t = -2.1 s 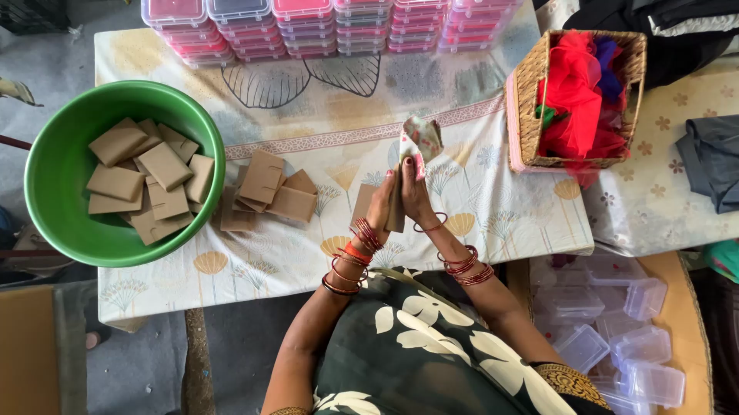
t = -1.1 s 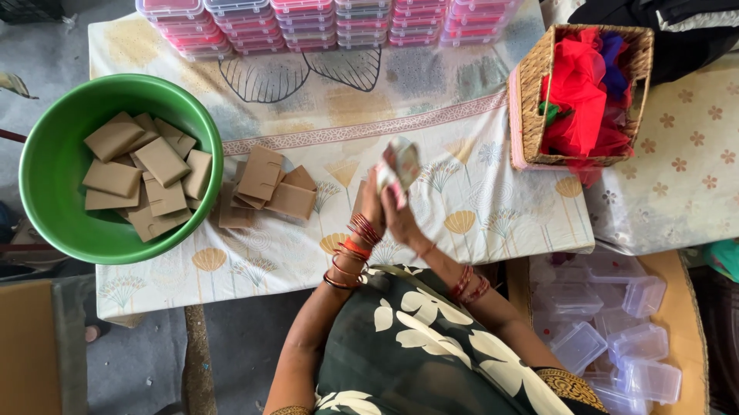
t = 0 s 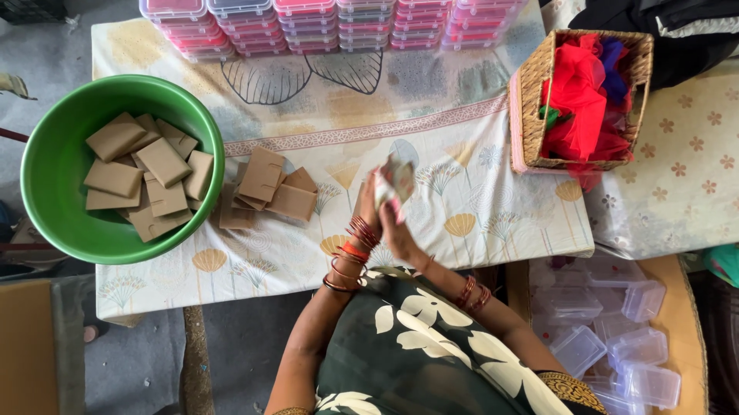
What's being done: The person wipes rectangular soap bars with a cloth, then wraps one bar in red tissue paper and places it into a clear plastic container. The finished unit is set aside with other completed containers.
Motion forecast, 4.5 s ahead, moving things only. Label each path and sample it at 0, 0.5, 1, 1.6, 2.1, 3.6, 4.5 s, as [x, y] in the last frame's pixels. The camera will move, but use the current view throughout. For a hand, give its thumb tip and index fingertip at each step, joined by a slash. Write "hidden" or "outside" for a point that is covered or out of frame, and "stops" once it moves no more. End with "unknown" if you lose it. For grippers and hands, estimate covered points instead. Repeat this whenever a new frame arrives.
tan rectangular soap bar: [387, 198] [372, 187] [379, 191] [371, 189] [377, 186] [395, 206] [374, 187]
white floral cloth: [394, 187] [385, 204] [392, 201] [382, 208] [392, 194] [417, 163] [383, 200]
left hand: [372, 175]/[383, 167] [365, 172]/[372, 164] [370, 177]/[381, 170] [362, 173]/[372, 163] [370, 169]/[378, 160] [385, 185]/[395, 177] [363, 175]/[375, 167]
right hand: [385, 207]/[385, 179] [377, 224]/[378, 195] [387, 226]/[388, 203] [380, 237]/[380, 216] [382, 220]/[384, 193] [405, 180]/[399, 169] [374, 232]/[378, 204]

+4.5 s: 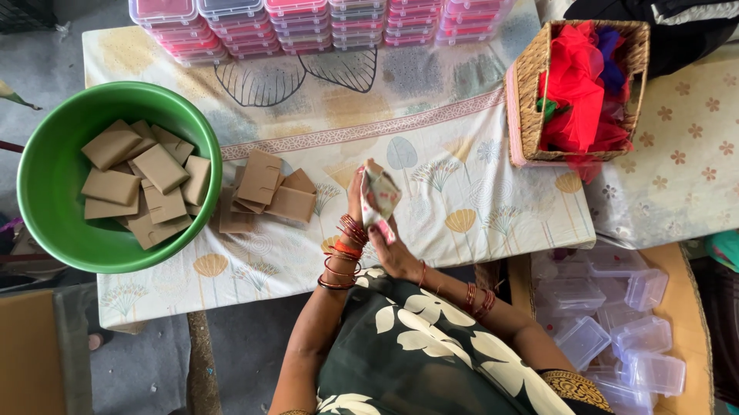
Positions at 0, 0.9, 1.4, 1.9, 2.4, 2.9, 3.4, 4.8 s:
tan rectangular soap bar: [371, 184] [386, 191] [384, 183] [363, 179] [357, 170] [370, 171] [381, 191] [363, 167]
white floral cloth: [380, 198] [416, 154] [410, 173] [399, 176] [390, 186] [386, 183] [396, 155] [370, 179]
left hand: [359, 173]/[371, 164] [387, 176]/[386, 159] [386, 177]/[380, 150] [356, 170]/[339, 165] [349, 164]/[330, 150] [359, 165]/[360, 153] [368, 169]/[382, 156] [350, 157]/[370, 153]
right hand: [371, 230]/[375, 202] [402, 178]/[392, 172] [410, 179]/[398, 168] [418, 175]/[399, 166] [398, 190]/[386, 181] [393, 205]/[385, 182] [389, 181]/[386, 160] [363, 208]/[367, 175]

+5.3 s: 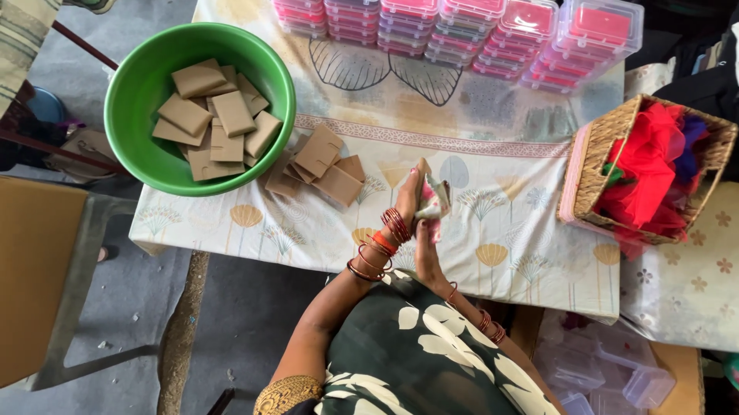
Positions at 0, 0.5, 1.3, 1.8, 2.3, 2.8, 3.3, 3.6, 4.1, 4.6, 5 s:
tan rectangular soap bar: [420, 184] hidden hidden hidden [433, 183] [435, 180] [435, 182] [450, 209] [446, 207] [441, 194] [437, 184]
white floral cloth: [433, 202] [434, 188] [447, 180] [442, 184] [440, 195] [443, 200] [447, 199] [473, 170] [465, 178] [452, 188] [444, 204]
left hand: [414, 170]/[432, 170] [414, 169]/[434, 181] [427, 172]/[444, 174] [427, 169]/[446, 172] [420, 169]/[441, 174] [424, 170]/[445, 175] [428, 170]/[443, 177] [446, 185]/[461, 180] [440, 183]/[456, 187] [432, 180]/[450, 179] [425, 174]/[445, 178]
right hand: [427, 221]/[432, 202] [427, 211]/[429, 188] [434, 201]/[433, 180] [433, 209]/[430, 190] [429, 221]/[429, 200] [436, 224]/[435, 206] [438, 225]/[439, 201] [466, 177]/[453, 178] [455, 192]/[444, 177] [444, 211]/[439, 190] [441, 227]/[442, 201]

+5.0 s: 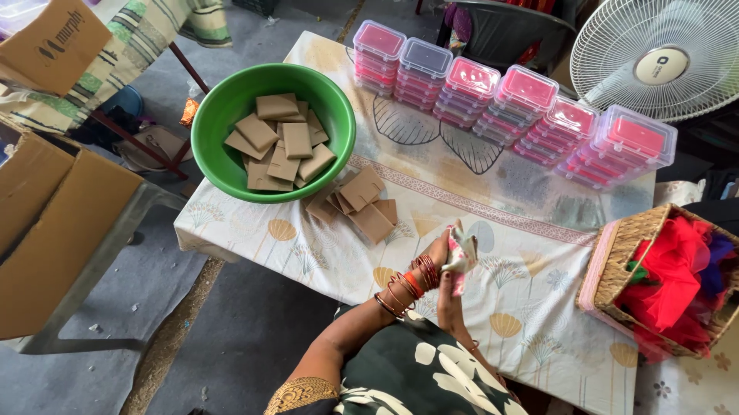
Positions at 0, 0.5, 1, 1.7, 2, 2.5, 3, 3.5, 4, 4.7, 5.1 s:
tan rectangular soap bar: [455, 240] [455, 250] [456, 261] [450, 247] [460, 267] [453, 263] [458, 265] [458, 266] [458, 267] [441, 242] [453, 264]
white floral cloth: [461, 254] [467, 250] [477, 245] [460, 262] [484, 253] [474, 255] [481, 253] [470, 252] [481, 253] [452, 264] [481, 258]
left hand: [447, 227]/[463, 237] [450, 229]/[467, 241] [460, 235]/[472, 239] [448, 232]/[462, 245] [460, 244]/[475, 246] [453, 240]/[466, 245] [457, 242]/[471, 246] [445, 242]/[465, 249] [456, 240]/[472, 240] [439, 228]/[451, 240] [454, 244]/[468, 249]
right hand: [452, 273]/[458, 252] [457, 266]/[458, 251] [466, 252]/[463, 239] [450, 275]/[454, 257] [470, 261]/[463, 249] [463, 266]/[460, 251] [467, 264]/[464, 250] [459, 263]/[452, 258] [473, 259]/[470, 247] [443, 275]/[455, 257] [474, 261]/[472, 249]

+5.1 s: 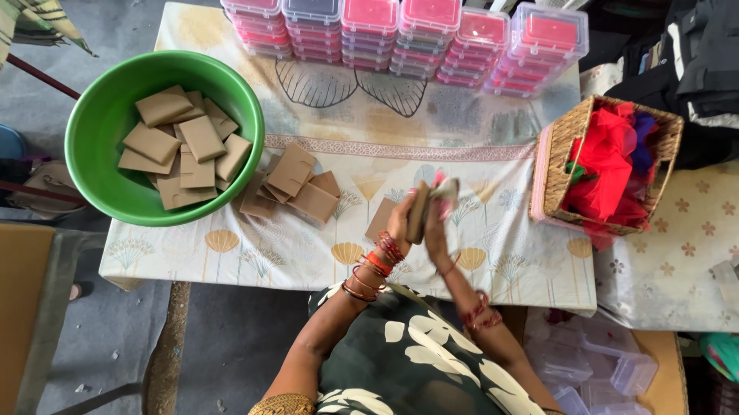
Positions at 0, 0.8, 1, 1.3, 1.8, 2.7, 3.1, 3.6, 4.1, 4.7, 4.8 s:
tan rectangular soap bar: [418, 212] [413, 210] [413, 206] [401, 203] [400, 209] [381, 209] [385, 224] [405, 217] [414, 220] [401, 213] [391, 200]
white floral cloth: [443, 195] [443, 194] [444, 192] [413, 213] [414, 220] [407, 195] [423, 184] [430, 187] [442, 179] [423, 190] [403, 209]
left hand: [412, 193]/[428, 190] [403, 189]/[421, 188] [400, 190]/[420, 190] [392, 193]/[409, 195] [393, 194]/[409, 192] [365, 192]/[392, 199] [372, 197]/[395, 201] [389, 197]/[408, 192] [406, 203]/[415, 193] [392, 197]/[406, 185] [379, 192]/[396, 180]
right hand: [436, 202]/[432, 188] [429, 212]/[423, 199] [431, 207]/[424, 200] [401, 233]/[401, 209] [401, 235]/[404, 214] [386, 204]/[397, 188] [393, 196]/[403, 183] [411, 202]/[414, 187] [419, 197]/[421, 183] [406, 211]/[411, 194] [390, 229]/[396, 203]

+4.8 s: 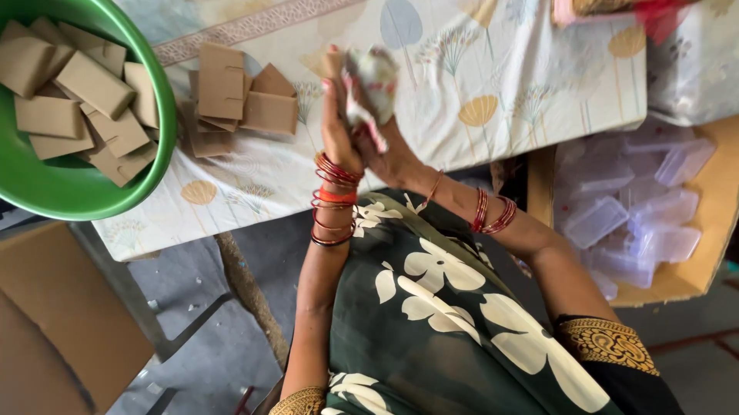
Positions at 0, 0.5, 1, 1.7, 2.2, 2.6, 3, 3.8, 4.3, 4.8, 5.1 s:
tan rectangular soap bar: [344, 92] [343, 100] [348, 89] [364, 83] [325, 66] [350, 47] hidden hidden hidden hidden hidden
white floral cloth: [371, 90] [369, 81] [372, 83] [392, 51] [364, 78] [361, 36] [373, 9] [403, 15] [389, 21] outside [383, 31]
left hand: [323, 85]/[340, 56] [327, 91]/[345, 74] [340, 86]/[352, 64] [344, 65]/[368, 42] [299, 60]/[325, 44] [328, 40]/[358, 16] [350, 36]/[373, 15] [369, 27]/[398, 3] [357, 29]/[387, 7] [370, 37]/[397, 16] [333, 32]/[371, 5]
right hand: [360, 128]/[358, 83] [358, 103]/[361, 67] [360, 112]/[364, 77] [377, 87]/[375, 59] [362, 120]/[361, 93] [394, 82]/[385, 53] [374, 79]/[371, 21] [392, 58]/[392, 15] [387, 54]/[386, 7] [392, 43]/outside [378, 61]/[373, 33]

